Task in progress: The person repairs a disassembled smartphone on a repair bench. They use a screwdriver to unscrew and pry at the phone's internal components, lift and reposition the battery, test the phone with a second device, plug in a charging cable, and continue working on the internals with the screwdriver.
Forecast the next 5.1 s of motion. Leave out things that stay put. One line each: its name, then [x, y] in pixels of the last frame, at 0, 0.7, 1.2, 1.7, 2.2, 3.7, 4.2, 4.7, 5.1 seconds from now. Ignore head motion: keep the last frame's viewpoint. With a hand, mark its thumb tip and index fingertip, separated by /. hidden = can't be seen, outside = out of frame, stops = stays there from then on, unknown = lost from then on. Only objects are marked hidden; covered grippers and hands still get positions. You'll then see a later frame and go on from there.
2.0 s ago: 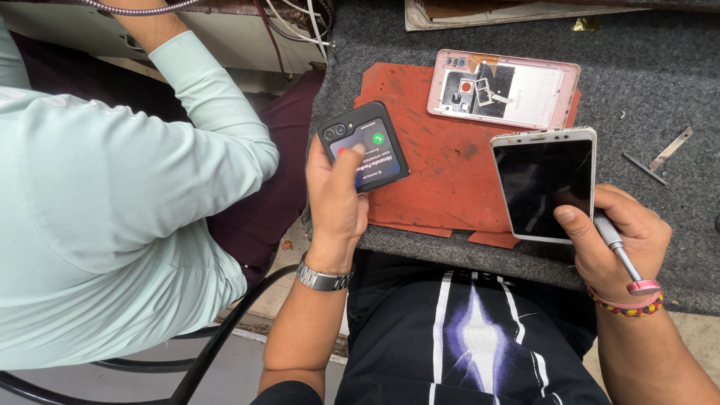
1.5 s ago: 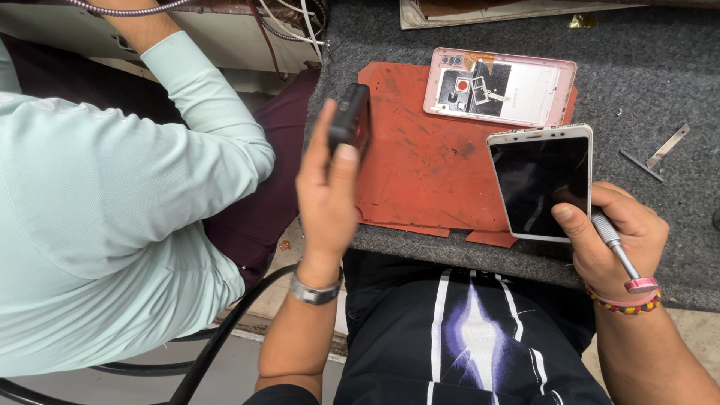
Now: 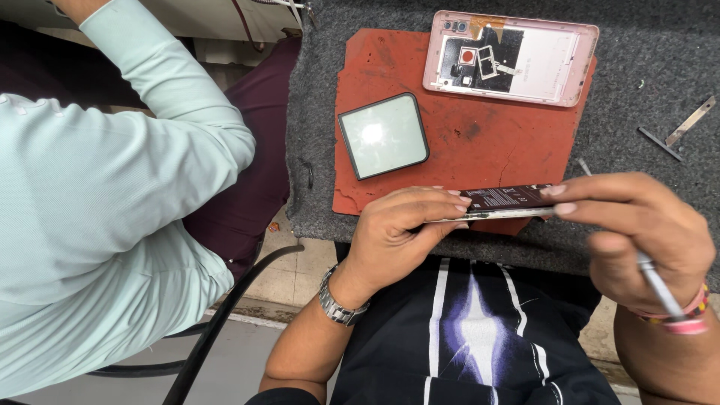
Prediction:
white disassembled smartphone: [501, 202] [507, 192] [518, 184] [521, 183] [524, 182] [519, 174] [516, 176] [515, 180] [513, 182]
silver screwdriver with pink cap: [646, 266] [626, 240] [608, 231] [611, 229] [614, 227] [611, 210] [607, 206] stops
left hand: [458, 226]/[462, 212] [469, 215]/[478, 204] [474, 206]/[487, 194] [480, 206]/[493, 193] [484, 205]/[496, 194] [484, 193]/[493, 180] [484, 193]/[490, 179] stops
right hand: [551, 222]/[553, 202] [564, 228]/[574, 218] [552, 233]/[569, 223] [555, 234]/[576, 225] [557, 229]/[581, 222] [553, 216]/[574, 208] [551, 209]/[570, 203] stops

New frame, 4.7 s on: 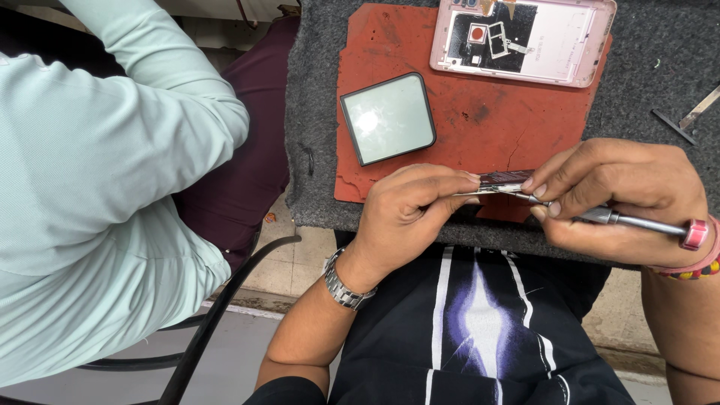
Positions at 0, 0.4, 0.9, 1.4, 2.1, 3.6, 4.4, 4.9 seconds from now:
white disassembled smartphone: [502, 182] [499, 185] [495, 186] [492, 187] [489, 185] [513, 184] [516, 178] [518, 178]
silver screwdriver with pink cap: [603, 215] [598, 220] [590, 225] [585, 226] [581, 222] [638, 239] outside outside
white charging cable: hidden hidden hidden hidden hidden hidden outside [595, 113]
left hand: [467, 199]/[474, 184] [464, 200]/[472, 187] [461, 204]/[469, 191] [458, 206]/[465, 191] [456, 204]/[462, 189] [407, 136]/[390, 97] outside [498, 16]/[515, 44]
right hand: [539, 218]/[563, 214] [537, 220]/[562, 215] [533, 223]/[557, 219] [529, 224]/[554, 220] [528, 222]/[551, 221] [561, 210]/[559, 197] [707, 160]/outside [573, 205]/[611, 151]

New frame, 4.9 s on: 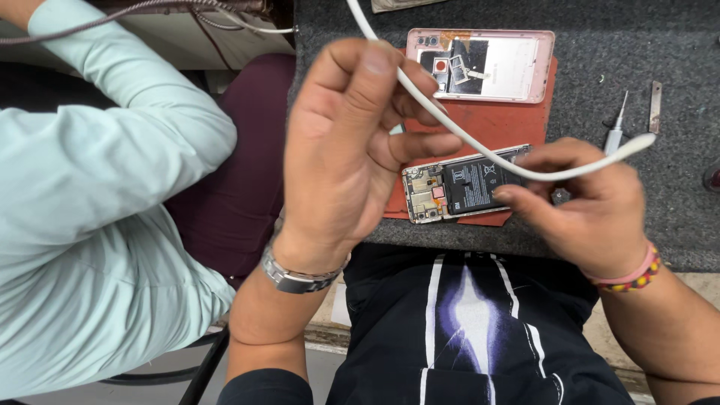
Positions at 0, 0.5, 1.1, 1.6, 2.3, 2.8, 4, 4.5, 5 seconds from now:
white disassembled smartphone: [469, 185] [502, 172] [490, 172] [455, 169] [450, 177] [453, 182] [457, 182] [467, 168] [462, 143]
silver screwdriver with pink cap: [614, 137] [614, 137] [614, 137] [614, 137] [614, 137] [614, 137] [614, 137] [614, 137] [622, 90]
white charging cable: [444, 121] [560, 84] [670, 33] [628, 26] [611, 20] [605, 16] outside stops
left hand: [362, 67]/[387, 81] [510, 191]/[508, 119] [492, 212]/[504, 136] [458, 209]/[458, 136] [460, 220]/[456, 140] [461, 230]/[457, 147] [463, 218]/[461, 150] [476, 194]/[458, 146] [432, 176]/[429, 149]
right hand: [503, 201]/[525, 154] outside/[701, 99] [588, 142]/[582, 118] [555, 161]/[553, 145] [553, 164]/[551, 148] [558, 177]/[564, 152] [549, 162]/[560, 116] [628, 147]/[605, 132] [653, 119]/[659, 111]

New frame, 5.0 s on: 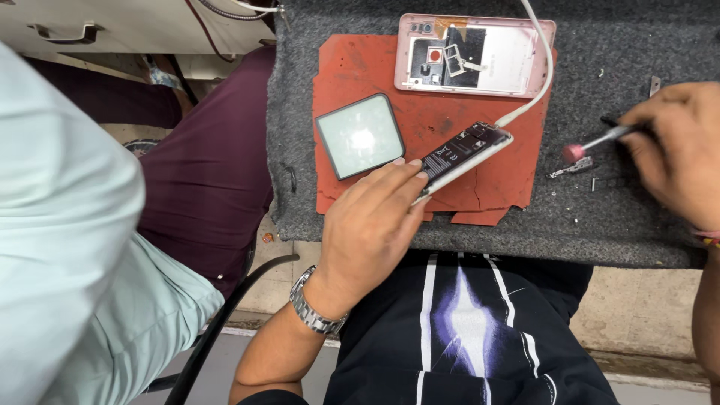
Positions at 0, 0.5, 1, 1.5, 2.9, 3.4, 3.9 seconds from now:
white disassembled smartphone: [452, 161] [446, 145] [436, 150] [454, 158] [442, 144] [447, 133] [456, 136]
silver screwdriver with pink cap: [621, 132] [618, 150] [501, 158] [599, 146] [508, 178] [476, 175] [584, 144]
left hand: [423, 200]/[421, 175] [407, 178]/[407, 157] [413, 177]/[413, 160] [432, 200]/[434, 190] [435, 193]/[431, 166] [440, 189]/[435, 165] [441, 185]/[437, 161]
right hand: [636, 134]/[643, 127] [567, 162]/[592, 149] [473, 178]/[491, 170] [552, 136]/[547, 134] [490, 175]/[479, 159] [459, 164]/[442, 140] [545, 162]/[545, 125]

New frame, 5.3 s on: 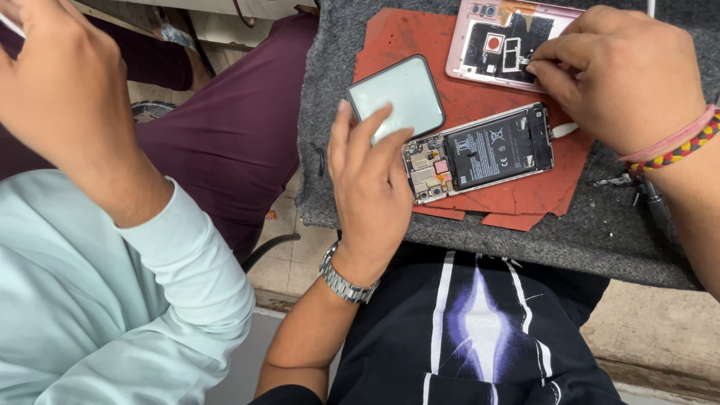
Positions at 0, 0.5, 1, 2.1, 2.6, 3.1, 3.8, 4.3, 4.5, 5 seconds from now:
folded flip phone with black rim: [395, 101] [386, 85] [386, 87] [378, 118] stops
white disassembled smartphone: [477, 154] [477, 154] [477, 154] [477, 154] [454, 168] [433, 194] [430, 201] [431, 202] [434, 202] [437, 200]
small metal bracket: [525, 62] [524, 70] [527, 72] [501, 166] [449, 171] [415, 188] [417, 188] [411, 188] stops
left hand: [399, 154]/[409, 135] [390, 135]/[400, 120] [396, 136]/[402, 122] [399, 144]/[402, 132] [402, 175]/[402, 161] [402, 206]/[398, 191] [400, 214]/[397, 206] [400, 211]/[399, 202] [403, 208]/[400, 200] [409, 208]/[408, 197]
right hand: [543, 69]/[553, 65] [536, 74]/[550, 72] [542, 75]/[556, 76] [511, 159]/[502, 145] [469, 178]/[461, 160] [437, 198]/[431, 183] [438, 189]/[430, 174] [425, 192]/[418, 174] stops

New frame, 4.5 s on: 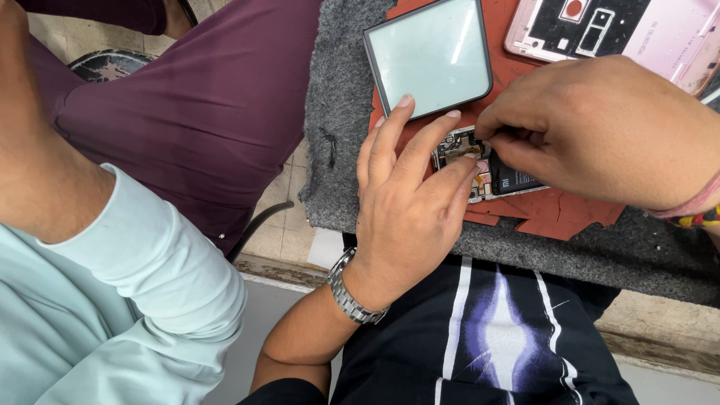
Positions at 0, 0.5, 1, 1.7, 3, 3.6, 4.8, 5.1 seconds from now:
white disassembled smartphone: [504, 166] [509, 165] [511, 163] [511, 163] [508, 176] [502, 185] stops
small metal bracket: [483, 146] [483, 142] [499, 136] [506, 149] [501, 159] [476, 170] [474, 168] [476, 164]
left hand: [474, 175]/[470, 164] [481, 174]/[482, 161] [491, 176]/[493, 148] [490, 186]/[484, 150] [471, 214]/[480, 208] [466, 214]/[475, 210] stops
right hand: [499, 150]/[487, 126] [504, 149]/[490, 122] [522, 146]/[496, 117] [528, 159]/[528, 139] [519, 166]/[504, 145] [499, 175]/[495, 152] [491, 172]/[488, 149] [493, 162]/[492, 133]

